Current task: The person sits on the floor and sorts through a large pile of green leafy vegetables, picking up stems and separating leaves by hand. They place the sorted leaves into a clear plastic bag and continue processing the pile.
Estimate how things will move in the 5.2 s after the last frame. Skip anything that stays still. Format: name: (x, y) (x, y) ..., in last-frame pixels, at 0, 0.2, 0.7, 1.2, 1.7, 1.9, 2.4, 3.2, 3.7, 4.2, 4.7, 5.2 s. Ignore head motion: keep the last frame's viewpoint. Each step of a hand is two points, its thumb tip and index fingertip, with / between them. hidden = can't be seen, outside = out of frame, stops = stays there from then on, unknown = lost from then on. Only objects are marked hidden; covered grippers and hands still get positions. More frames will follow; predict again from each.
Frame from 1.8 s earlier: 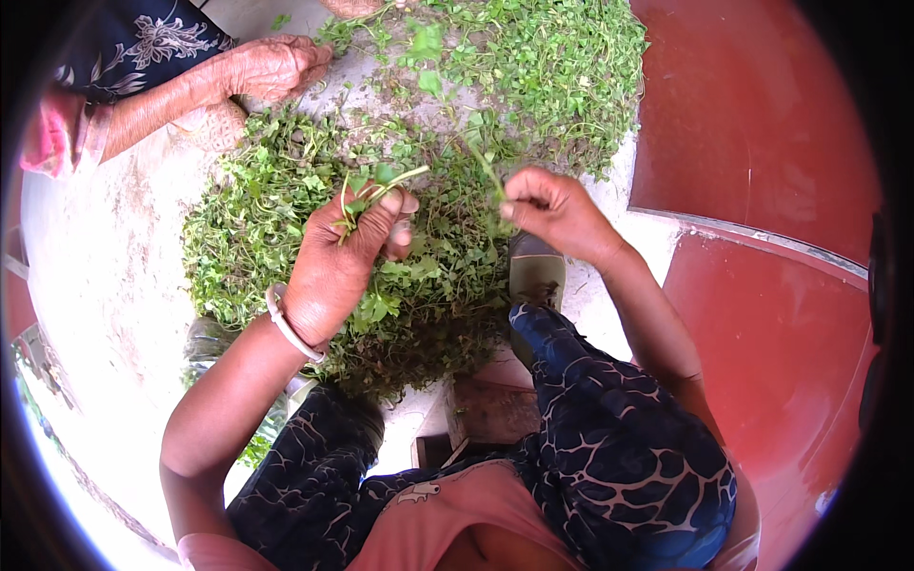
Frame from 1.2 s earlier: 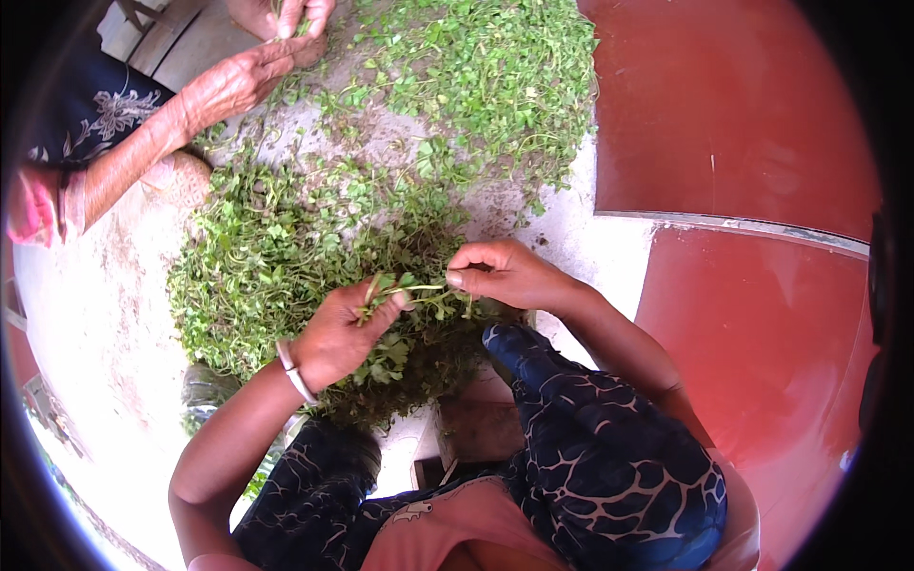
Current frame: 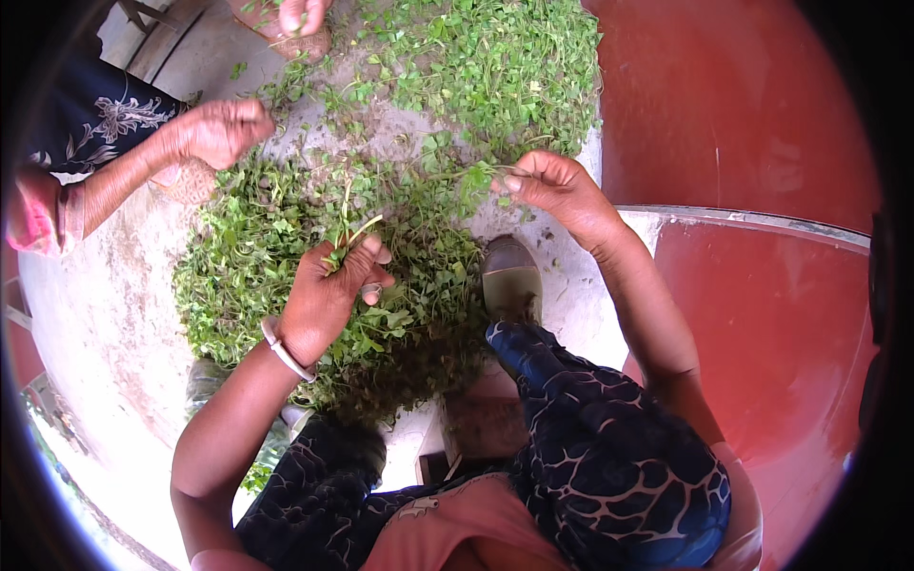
bunch of leafy green stems: (360, 293) (378, 265) (440, 237) (412, 281) (412, 308) (410, 317) (398, 311) (406, 297) (387, 311) (421, 340) (392, 331) (397, 338)
left hand: (375, 241)/(384, 253) (396, 212)/(412, 218) (464, 241)/(469, 217) (433, 228)/(439, 232) (445, 251)/(452, 257) (437, 255)/(445, 264) (394, 229)/(409, 244) (420, 261)/(430, 261) (431, 289)/(415, 282) (430, 266)/(447, 277) (412, 262)/(417, 268) (429, 292)/(433, 295)
right hand: (509, 182)/(512, 191) (507, 193)/(511, 203) (482, 223)/(479, 234) (500, 199)/(488, 198) (449, 245)/(445, 248) (457, 237)/(451, 244) (440, 299)/(436, 289) (446, 298)/(459, 303) (481, 235)/(469, 243) (472, 256)/(457, 267) (496, 356)/(482, 341) (442, 289)/(438, 284)

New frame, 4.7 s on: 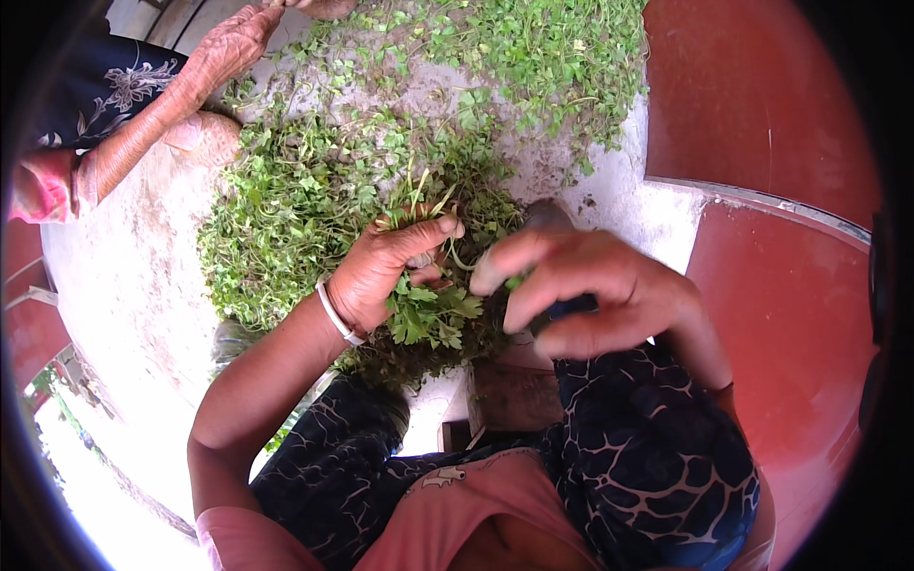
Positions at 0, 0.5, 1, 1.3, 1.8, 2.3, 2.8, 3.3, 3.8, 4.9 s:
bunch of leafy green stems: (426, 293) (431, 301) (417, 278) (420, 282) (403, 268) (435, 263) (428, 257) (421, 270) (425, 268) (465, 243)
left hand: (452, 219)/(457, 226) (469, 253)/(472, 256) (446, 252)/(446, 250) (448, 257)/(452, 257) (429, 215)/(423, 216) (440, 198)/(446, 207) (418, 194)/(435, 220) (425, 204)/(430, 223) (447, 212)/(439, 213) (444, 248)/(455, 230)
right hand: (537, 330)/(523, 312) (482, 251)/(478, 245) (483, 271)/(487, 265) (487, 128)/(485, 121) (476, 152)/(482, 151) (447, 230)/(450, 232) (489, 219)/(475, 200) (606, 117)/(600, 109) (580, 135)/(579, 154) (487, 274)/(481, 272)

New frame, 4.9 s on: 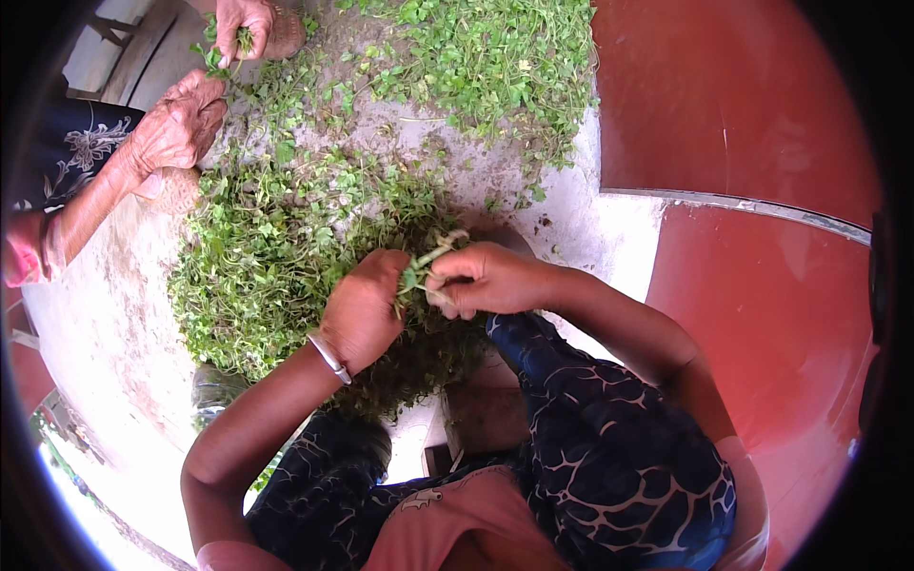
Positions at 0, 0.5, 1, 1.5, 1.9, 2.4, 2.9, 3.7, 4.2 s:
bunch of leafy green stems: (417, 278) (361, 273) (359, 283) (361, 302) (359, 311) (362, 307) (376, 297) (418, 310) (411, 318)
left hand: (397, 286)/(406, 267) (384, 269)/(385, 276) (368, 276)/(370, 280) (372, 263)/(379, 271) (371, 265)/(379, 273) (378, 267)/(383, 274) (395, 236)/(391, 234) (419, 228)/(443, 227) (431, 245)/(444, 253)
right hand: (441, 307)/(436, 305) (505, 94)/(481, 76) (526, 195)/(515, 171) (500, 213)/(506, 209) (474, 217)/(483, 209) (468, 215)/(466, 209) (495, 171)/(477, 180) (444, 217)/(434, 216) (438, 230)/(437, 230)

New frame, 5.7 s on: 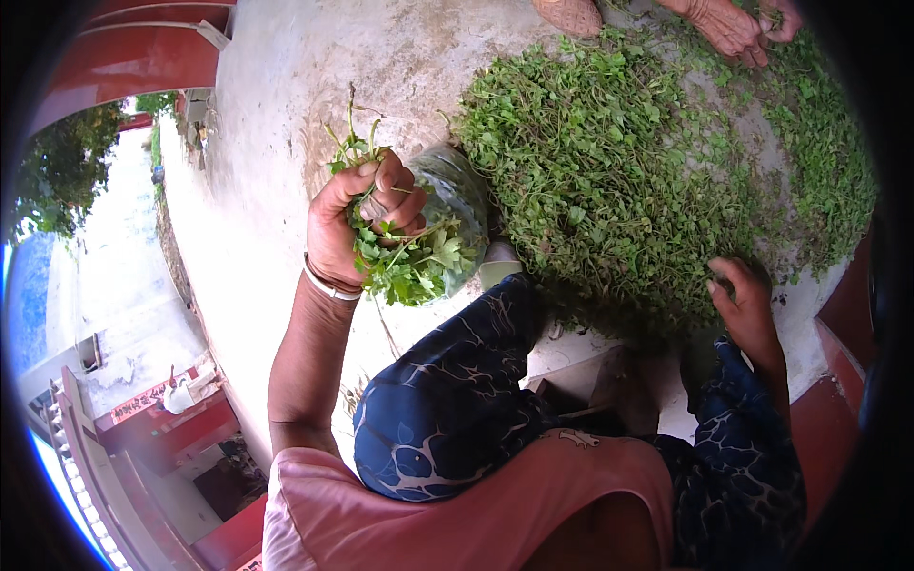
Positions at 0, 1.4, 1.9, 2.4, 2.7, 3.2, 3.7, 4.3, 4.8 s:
bunch of leafy green stems: (397, 246) (588, 261) (582, 260) (592, 273) (570, 265) (558, 268) (502, 274) (389, 270) (401, 249)
left hand: (369, 167)/(379, 183) (580, 173)/(586, 194) (579, 152)/(577, 176) (582, 159)/(582, 179) (553, 160)/(557, 177) (545, 169)/(547, 193) (475, 193)/(482, 220) (351, 240)/(358, 251) (426, 251)/(406, 223)
right hand: (714, 288)/(714, 265) (698, 244)/(689, 244) (684, 275)/(684, 239) (653, 315)/(642, 285) (685, 288)/(677, 286) (699, 275)/(701, 248) (695, 282)/(692, 263) (710, 285)/(705, 271) (710, 286)/(706, 274)

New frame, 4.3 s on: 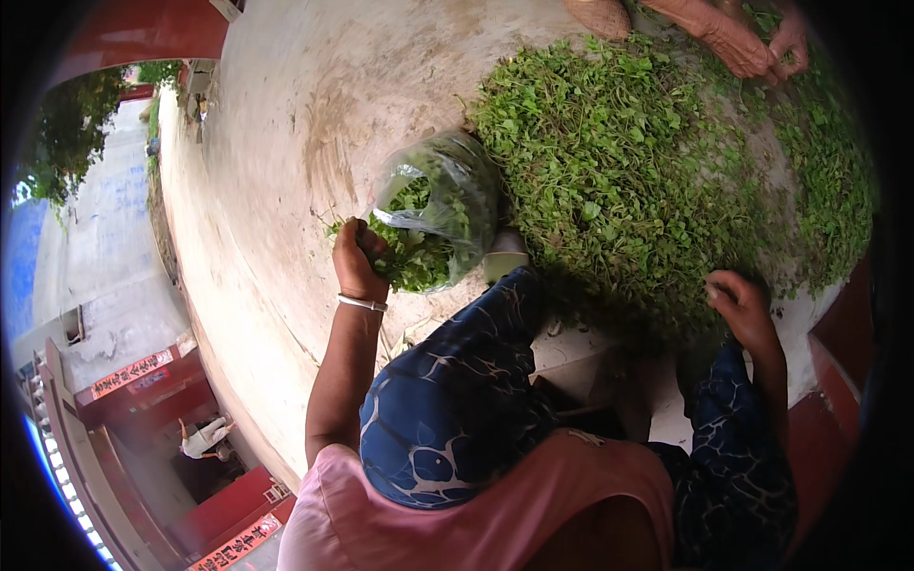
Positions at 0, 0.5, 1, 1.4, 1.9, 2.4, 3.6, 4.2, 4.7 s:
bunch of leafy green stems: (393, 254) (404, 234) (403, 246) (402, 242) (408, 238) (414, 230) hidden hidden hidden
clear plastic bag of greens: (436, 208) (436, 208) (436, 208) (436, 208) (386, 220) (594, 166) stops
left hand: (355, 219)/(362, 231) (429, 238)/(411, 207) (392, 246)/(384, 236) (390, 250)/(377, 237) (410, 249)/(398, 231) (442, 235)/(411, 211) (327, 230)/(339, 163) (706, 263)/(736, 256) (681, 255)/(701, 240)
right hand: (713, 294)/(709, 281) (712, 296)/(707, 284) (710, 292)/(707, 281) (571, 201)/(553, 183) (422, 219)/(417, 216) (511, 214)/(492, 206) (715, 252)/(721, 228) (803, 240)/(813, 222) (794, 249)/(793, 247)

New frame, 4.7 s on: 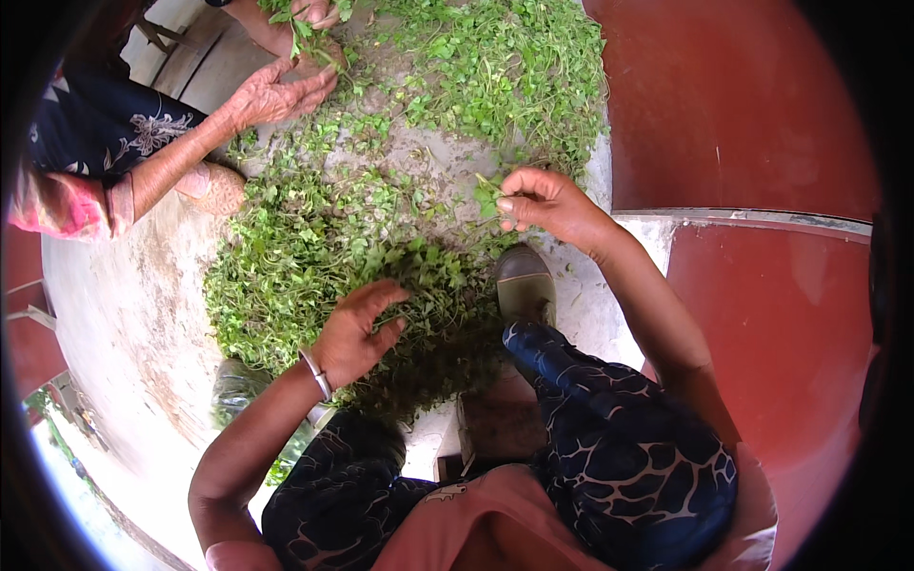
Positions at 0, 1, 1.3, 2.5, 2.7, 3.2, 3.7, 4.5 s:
small bunch of green sprigs: (488, 196) (408, 257) (431, 290) (445, 284) (442, 313) (399, 297) (380, 285) (405, 321)
left hand: (401, 327)/(409, 297) (385, 224)/(392, 221) (418, 245)/(426, 249) (454, 299)/(453, 267) (447, 316)/(450, 301) (401, 286)/(404, 296) (400, 274)/(401, 273) (385, 272)/(400, 280)
right hand: (501, 204)/(502, 200) (478, 271)/(473, 264) (436, 254)/(420, 227) (444, 268)/(450, 276) (439, 299)/(445, 302) (433, 317)/(438, 308) (480, 203)/(484, 193) (444, 320)/(446, 306)

